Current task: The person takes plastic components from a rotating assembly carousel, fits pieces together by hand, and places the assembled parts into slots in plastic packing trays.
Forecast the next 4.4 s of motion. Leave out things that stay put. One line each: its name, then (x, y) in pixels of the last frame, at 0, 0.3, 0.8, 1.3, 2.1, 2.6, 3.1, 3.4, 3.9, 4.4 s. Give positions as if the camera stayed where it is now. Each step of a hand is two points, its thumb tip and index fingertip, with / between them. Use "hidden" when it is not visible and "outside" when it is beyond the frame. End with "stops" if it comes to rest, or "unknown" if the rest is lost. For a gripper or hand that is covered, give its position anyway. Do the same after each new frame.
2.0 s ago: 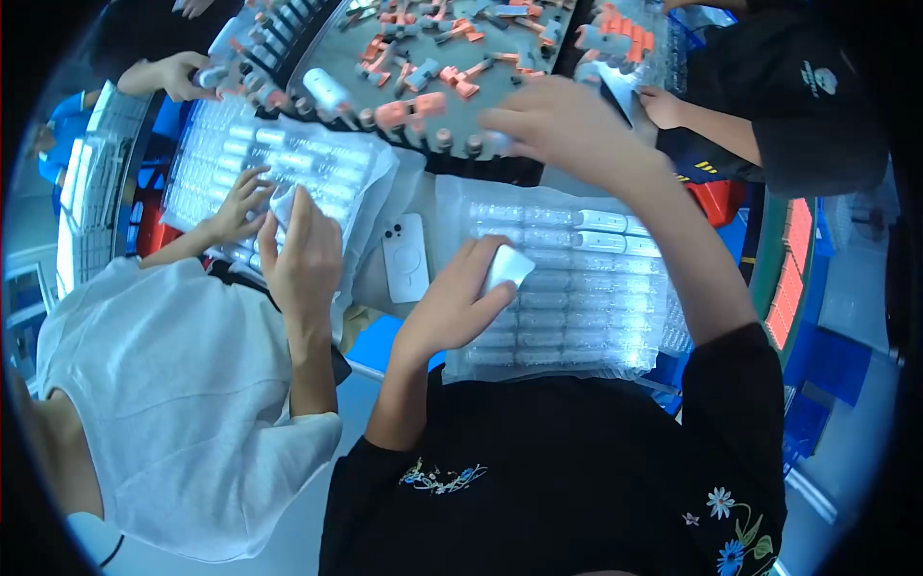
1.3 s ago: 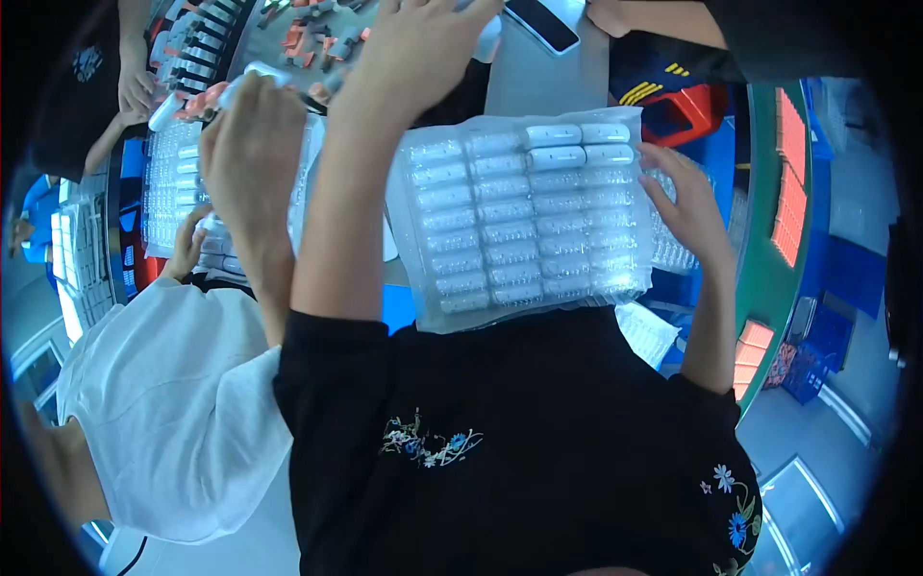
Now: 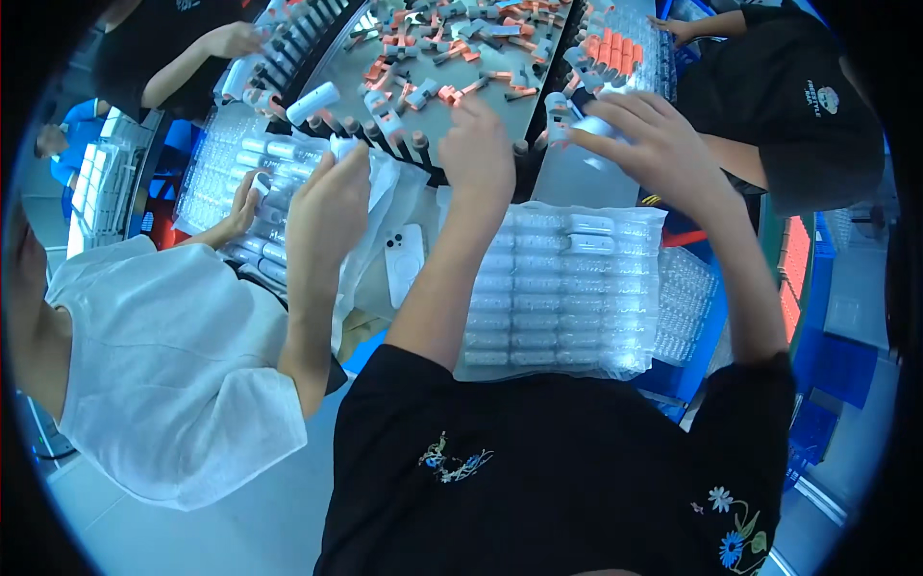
clear plastic tray with foam sheet: (555, 291) (555, 291) (555, 291) (555, 291) (555, 291) (555, 291) (555, 291) (555, 291) (550, 285) (584, 328)
white plastic shell: (594, 128) (486, 123) (403, 119) hidden hidden hidden hidden hidden hidden hidden
white plastic shell: hidden hidden (546, 148) (504, 118) (504, 118) hidden hidden hidden hidden hidden
white plastic shell: hidden hidden hidden (566, 169) (424, 103) (357, 96) hidden hidden hidden hidden
white plastic shell: hidden hidden hidden hidden hidden hidden hidden (457, 120) (358, 99) hidden
left hand: (486, 129)/(462, 115) (564, 248)/(557, 225) (604, 237)/(607, 219) (539, 205)/(568, 138) (434, 119)/(407, 95) (404, 148)/(362, 140) (521, 122)/(499, 125) (475, 163)/(459, 164) (454, 293)/(447, 299) (471, 294)/(469, 294)
right hand: (616, 147)/(576, 133) (497, 148)/(475, 114) (550, 165)/(534, 134) (530, 206)/(535, 170) (610, 290)/(608, 273) (620, 294)/(621, 276) (640, 303)/(642, 286) (656, 290)/(676, 268) (650, 285)/(648, 286) (657, 350)/(671, 326)

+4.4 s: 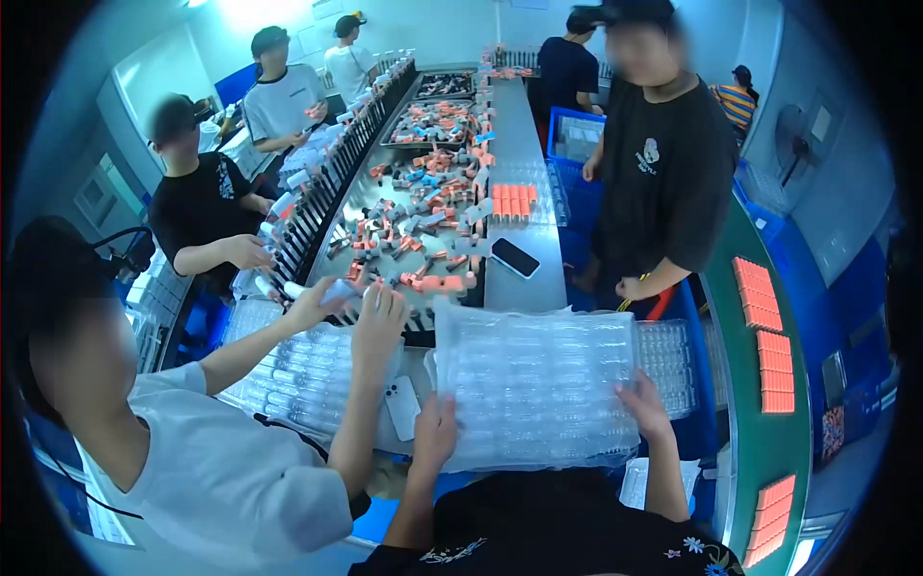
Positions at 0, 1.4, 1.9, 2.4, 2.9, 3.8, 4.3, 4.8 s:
clear plastic tray with foam sheet: (537, 386) (665, 506) (641, 462) stops
white plastic shell: hidden hidden hidden (471, 259) (432, 286) (329, 281) hidden hidden
white plastic shell: hidden hidden hidden (588, 418) (489, 258) hidden hidden hidden
white plastic shell: hidden hidden hidden hidden hidden (464, 320) (461, 230) (431, 260)
left hand: (450, 397)/(451, 402) (481, 448)/(481, 415) (483, 443)/(481, 423) (483, 268)/(445, 243) (449, 290)/(420, 287) (473, 274)/(464, 260) (449, 360)/(430, 347) (458, 421)/(446, 404)
right hand: (621, 384)/(629, 364) (662, 510)/(679, 506) (601, 402)/(587, 389) (599, 424)/(590, 395) (483, 253)/(492, 249) (469, 333)/(469, 299) (484, 254)/(457, 241) (429, 269)/(429, 266)

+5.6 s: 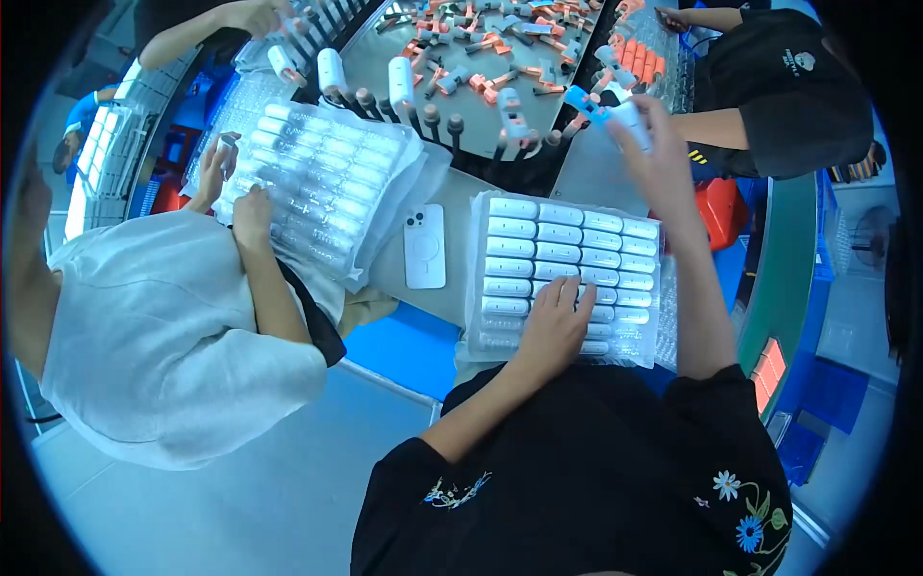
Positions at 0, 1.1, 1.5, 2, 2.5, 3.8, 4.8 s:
white plastic shell: hidden hidden hidden (560, 291) (498, 97) hidden hidden
left hand: (578, 316)/(586, 285) (543, 334)/(544, 321) (534, 347)/(544, 318) (559, 318)/(552, 272) (500, 114)/(478, 83) (474, 164)/(452, 150) (530, 241)/(532, 191)
right hand: (608, 119)/(623, 107) (538, 223)/(542, 185) (616, 349)/(617, 325) (586, 362)/(591, 323) (556, 133)/(572, 95) (585, 258)/(587, 238) (628, 327)/(631, 291)

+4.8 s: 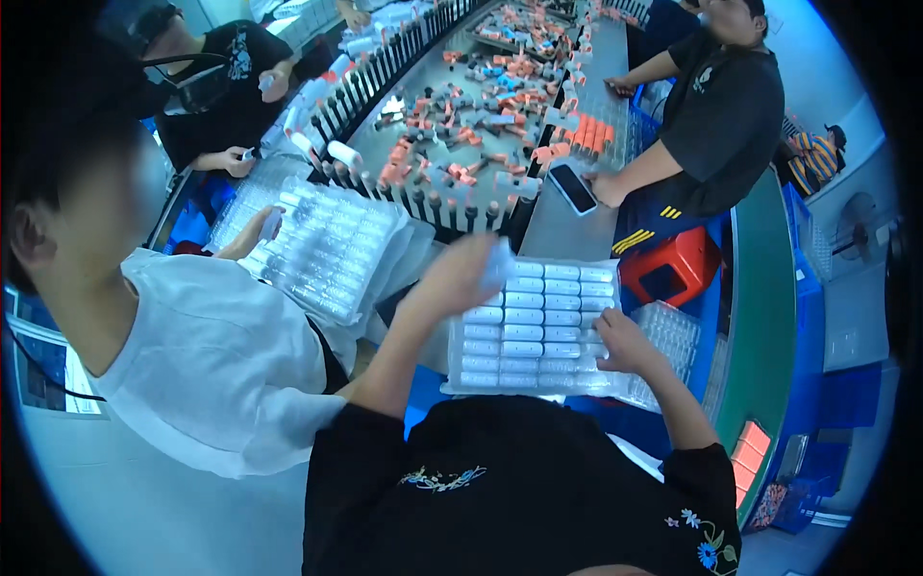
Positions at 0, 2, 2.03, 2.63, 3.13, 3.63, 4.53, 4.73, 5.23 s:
white plastic shell: hidden hidden hidden (540, 311) (466, 173) (399, 167) hidden hidden hidden
white plastic shell: hidden hidden hidden (565, 323) (508, 163) (452, 184) hidden hidden hidden
white plastic shell: hidden hidden hidden hidden hidden (532, 249) (463, 181) (437, 171) hidden
left hand: (495, 284)/(493, 243) (530, 338)/(526, 316) (531, 344)/(528, 321) (536, 335)/(530, 301) (475, 193)/(458, 181) (502, 204)/(474, 203) (472, 265)/(466, 256) (485, 314)/(489, 296) (498, 312)/(494, 274)
right hand: (601, 362)/(598, 329) (565, 333)/(564, 307) (565, 341)/(565, 315) (571, 349)/(567, 313) (533, 194)/(505, 178) (516, 253)/(525, 234) (466, 207)/(479, 181) (520, 287)/(522, 263) (527, 327)/(530, 296)

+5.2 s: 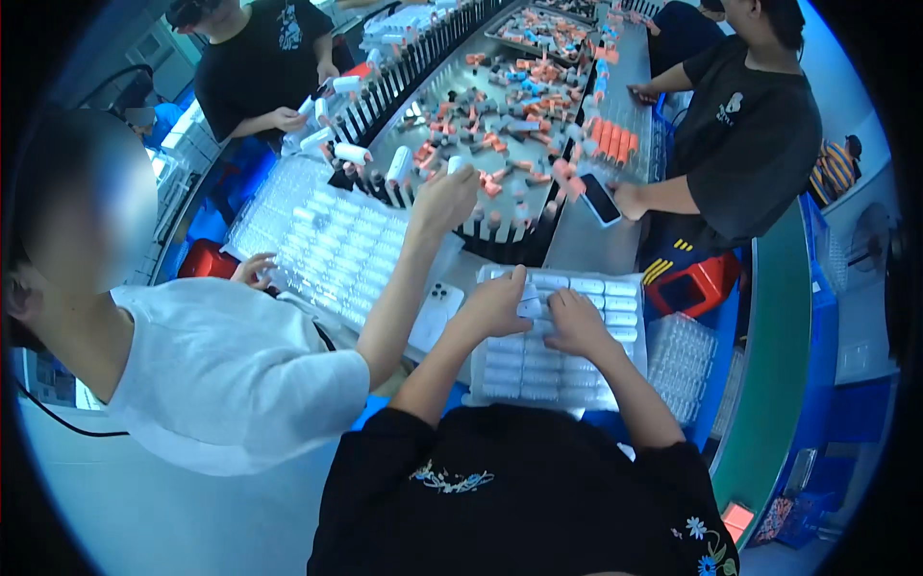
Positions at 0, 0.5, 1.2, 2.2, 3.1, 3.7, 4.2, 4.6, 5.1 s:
white plastic shell: (528, 302) (529, 197) (424, 165) hidden hidden hidden hidden hidden hidden
white plastic shell: hidden (580, 156) (483, 177) hidden hidden hidden hidden hidden hidden
white plastic shell: hidden hidden hidden hidden (599, 325) (505, 189) (447, 184) hidden hidden
white plastic shell: hidden hidden hidden hidden (616, 332) (556, 164) (510, 207) hidden hidden
white plastic shell: hidden hidden hidden hidden hidden hidden (541, 230) (517, 185) hidden
left hand: (521, 323)/(518, 284) (515, 214)/(524, 189) (511, 203)/(495, 187) (496, 258)/(489, 258) (584, 323)/(583, 303) (531, 208)/(497, 191) (559, 237)/(544, 215) (530, 201)/(509, 186) (455, 202)/(439, 200)
right hand: (549, 338)/(553, 307) (593, 189)/(574, 169) (488, 252)/(509, 227) (543, 278)/(546, 261) (619, 339)/(617, 310) (548, 182)/(557, 156) (503, 226)/(508, 194) (553, 197)/(568, 180) (542, 266)/(557, 237)

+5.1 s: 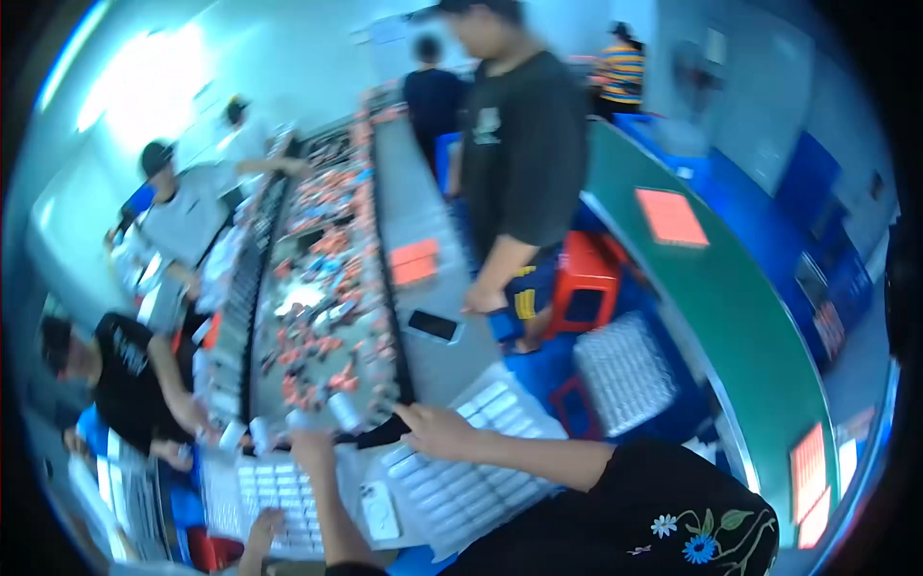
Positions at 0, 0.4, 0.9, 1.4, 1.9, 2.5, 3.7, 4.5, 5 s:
white plastic shell: hidden hidden hidden (325, 409) (290, 432) hidden hidden hidden hidden
white plastic shell: hidden hidden hidden (391, 369) (336, 416) hidden hidden hidden hidden
white plastic shell: hidden hidden hidden hidden (356, 454) (316, 402) hidden hidden hidden
white plastic shell: hidden hidden hidden hidden (411, 400) (360, 378) hidden hidden hidden
white plastic shell: hidden hidden hidden hidden hidden hidden (348, 399) (260, 433) hidden
white plastic shell: hidden hidden hidden hidden hidden hidden (356, 346) (300, 423) hidden
left hand: (320, 426)/(310, 432) (426, 467)/(408, 445) (404, 476)/(394, 453) (344, 413)/(309, 405) (365, 442)/(353, 453) (342, 411)/(324, 415) (356, 404)/(332, 401) (339, 396)/(323, 408) (324, 403)/(320, 406)
right hand: (404, 437)/(398, 406) (496, 427)/(490, 411) (499, 399)/(487, 395) (400, 375)/(396, 344) (398, 408)/(411, 390) (379, 393)/(378, 371) (361, 351)/(374, 335) (385, 448)/(380, 427) (360, 421)/(343, 404)

